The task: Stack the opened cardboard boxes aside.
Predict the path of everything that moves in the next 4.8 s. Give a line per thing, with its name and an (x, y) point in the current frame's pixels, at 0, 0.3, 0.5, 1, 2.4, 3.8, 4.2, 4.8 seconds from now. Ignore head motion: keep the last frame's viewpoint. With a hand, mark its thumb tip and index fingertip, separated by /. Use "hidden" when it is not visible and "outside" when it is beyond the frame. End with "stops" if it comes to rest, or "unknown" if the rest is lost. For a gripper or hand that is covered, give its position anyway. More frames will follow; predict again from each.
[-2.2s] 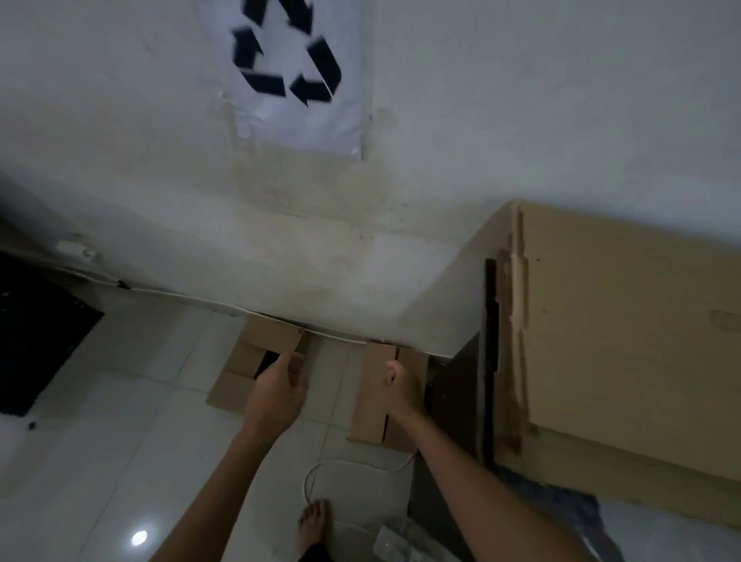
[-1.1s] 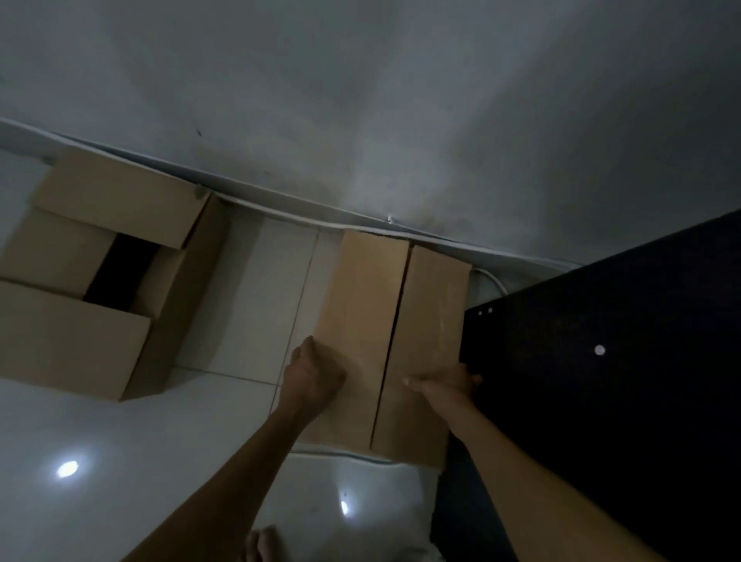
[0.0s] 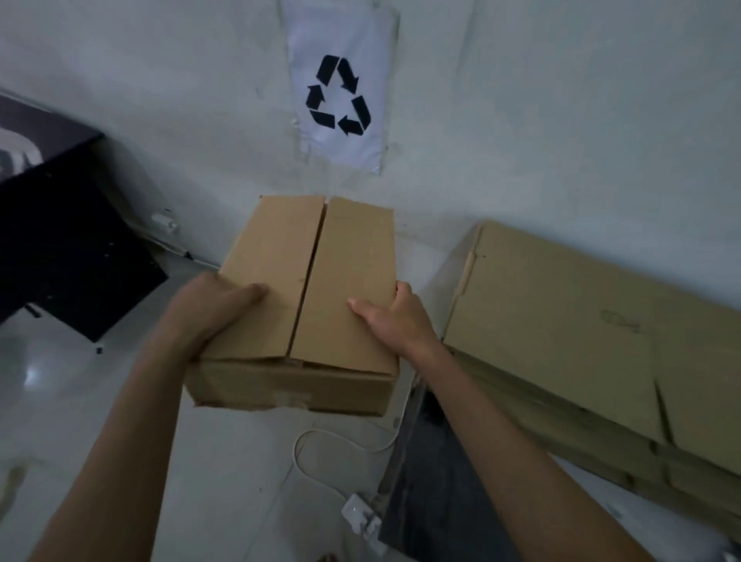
brown cardboard box marked PICO: (307, 299) (424, 304) (585, 356) outside outside outside outside outside
left hand: (265, 281)/(228, 285) (382, 285)/(324, 279) (559, 341)/(470, 315) outside outside outside outside outside
right hand: (346, 294)/(387, 282) (498, 317)/(526, 295) (699, 387)/(710, 359) outside outside outside outside outside

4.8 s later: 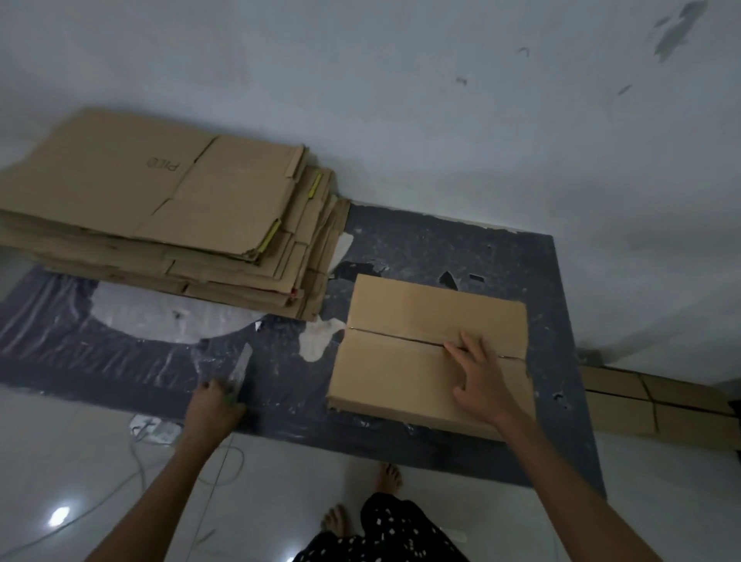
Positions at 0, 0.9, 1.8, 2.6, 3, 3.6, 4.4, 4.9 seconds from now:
utility knife with green grip: (233, 388) (388, 328) (447, 331) (574, 371) (566, 372) (539, 375) (558, 391) (548, 392)
left hand: (240, 408)/(225, 397) (366, 345)/(339, 310) (365, 346)/(348, 297) (369, 339)/(352, 303) (466, 356)/(481, 294) (471, 350)/(482, 295) (474, 351)/(482, 295) (494, 352)/(504, 303)
right hand: (460, 385)/(448, 338) (412, 331)/(381, 307) (401, 326)/(376, 311) (537, 383)/(512, 365) (531, 359)/(504, 342) (537, 385)/(514, 369) (541, 384)/(530, 367) (526, 388)/(514, 371)

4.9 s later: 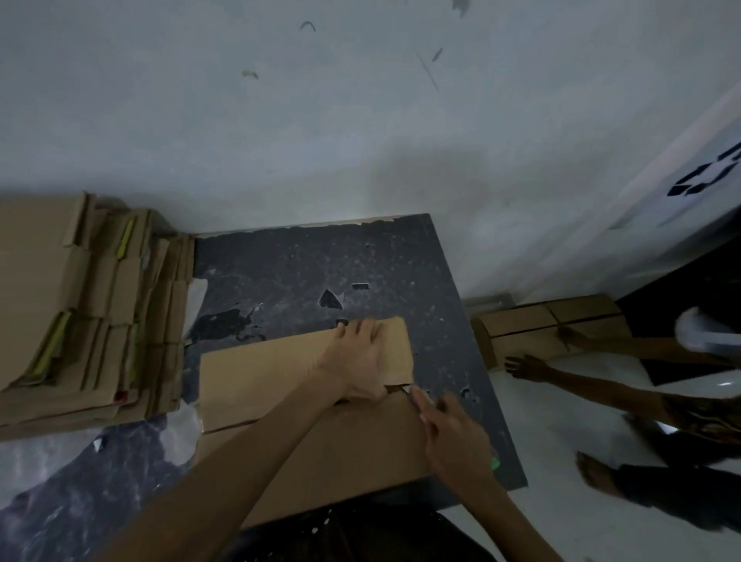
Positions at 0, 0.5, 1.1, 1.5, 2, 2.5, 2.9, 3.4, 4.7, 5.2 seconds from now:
brown cardboard box marked PICO: (310, 417) (311, 422) (312, 425) (315, 425) (312, 425) (308, 430) (308, 435) (308, 433) stops
utility knife with green grip: (445, 415) (447, 413) (453, 416) (454, 410) (472, 401) (425, 363) (438, 363) (430, 399) (481, 428) (251, 416)
left hand: (383, 386)/(384, 323) (384, 384)/(383, 324) (385, 395)/(384, 333) (384, 393)/(386, 330) (394, 402)/(381, 330) (392, 429)/(381, 412) (404, 442)/(389, 409) (407, 441)/(388, 415) (365, 398)/(371, 398) (246, 410)/(261, 406)
right hand: (422, 417)/(409, 398) (424, 415)/(413, 389) (430, 411)/(418, 392) (436, 409)/(421, 389) (474, 408)/(461, 384) (393, 386)/(416, 359) (413, 379)/(430, 353) (433, 391)/(428, 396) (469, 415)/(468, 434) (272, 413)/(267, 400)

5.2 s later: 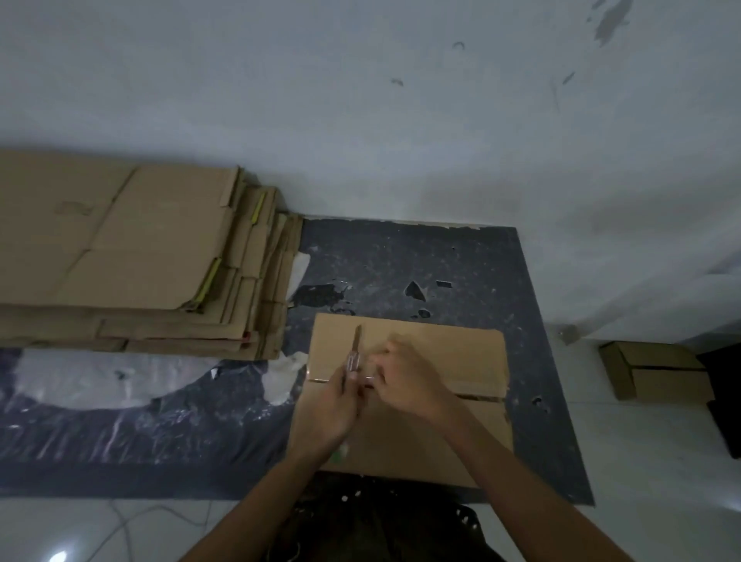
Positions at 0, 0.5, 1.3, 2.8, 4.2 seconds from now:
brown cardboard box marked PICO: (405, 396) (398, 395) (401, 403) (394, 399) (389, 394)
utility knife with green grip: (352, 371) (235, 394) (206, 343) (241, 380) (230, 418)
left hand: (352, 363)/(358, 365) (278, 385)/(280, 383) (267, 346)/(273, 345) (278, 374)/(275, 376) (263, 412)/(264, 420)
right hand: (373, 370)/(366, 361) (350, 389)/(323, 315) (345, 392)/(324, 329) (286, 405)/(308, 399) (298, 419)/(307, 401)

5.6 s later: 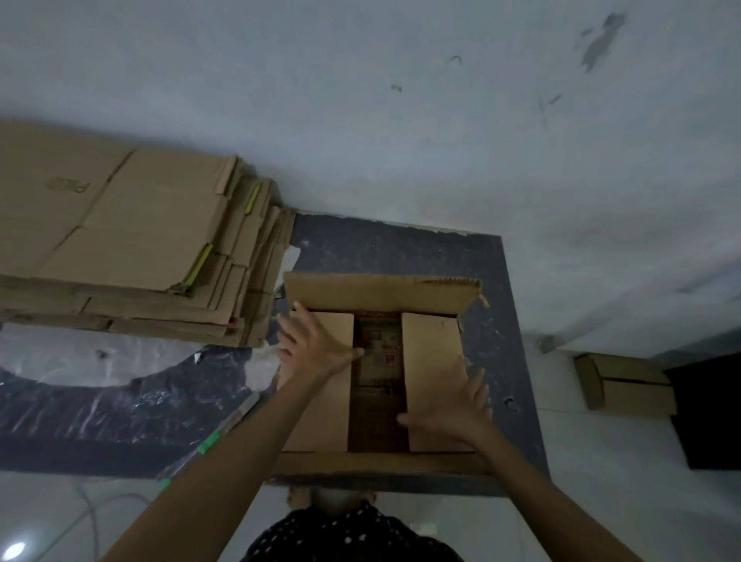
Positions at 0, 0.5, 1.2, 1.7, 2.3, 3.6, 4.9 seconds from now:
brown cardboard box marked PICO: (380, 377) (393, 347) (427, 334) (433, 334) (437, 316) (403, 319) (405, 326)
left hand: (367, 345)/(293, 303) (333, 307)/(296, 244) (318, 321)/(318, 286) (341, 276)/(324, 272) (371, 368)/(370, 386) (386, 448)/(380, 462) (276, 326)/(289, 321)
right hand: (395, 413)/(475, 361) (444, 359)/(475, 312) (522, 387)/(513, 374) (327, 346)/(392, 298) (460, 392)/(419, 337) (435, 356)/(414, 353) (392, 397)/(393, 355)

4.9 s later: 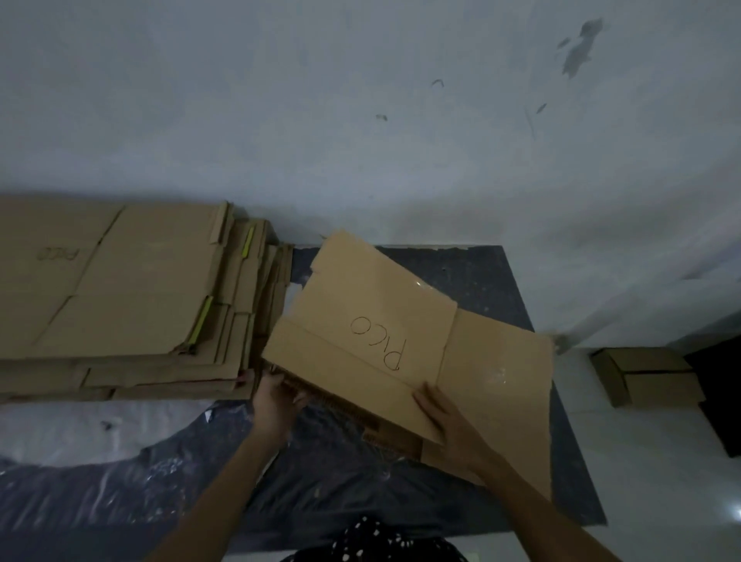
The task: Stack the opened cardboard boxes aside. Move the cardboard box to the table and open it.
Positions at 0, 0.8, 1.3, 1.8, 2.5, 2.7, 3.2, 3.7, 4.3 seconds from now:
brown cardboard box marked PICO: (423, 359) (413, 364) (321, 286) (104, 254) (111, 284) (99, 289) (96, 282) (126, 266) (126, 266)
left hand: (287, 376)/(300, 369) (377, 396)/(358, 387) (260, 351)/(238, 334) outside outside outside outside outside outside
right hand: (416, 434)/(413, 389) (528, 415)/(543, 412) (484, 331)/(491, 322) (248, 250)/(267, 240) (176, 245)/(231, 229) (174, 248)/(212, 231) (119, 287)/(138, 252) outside outside

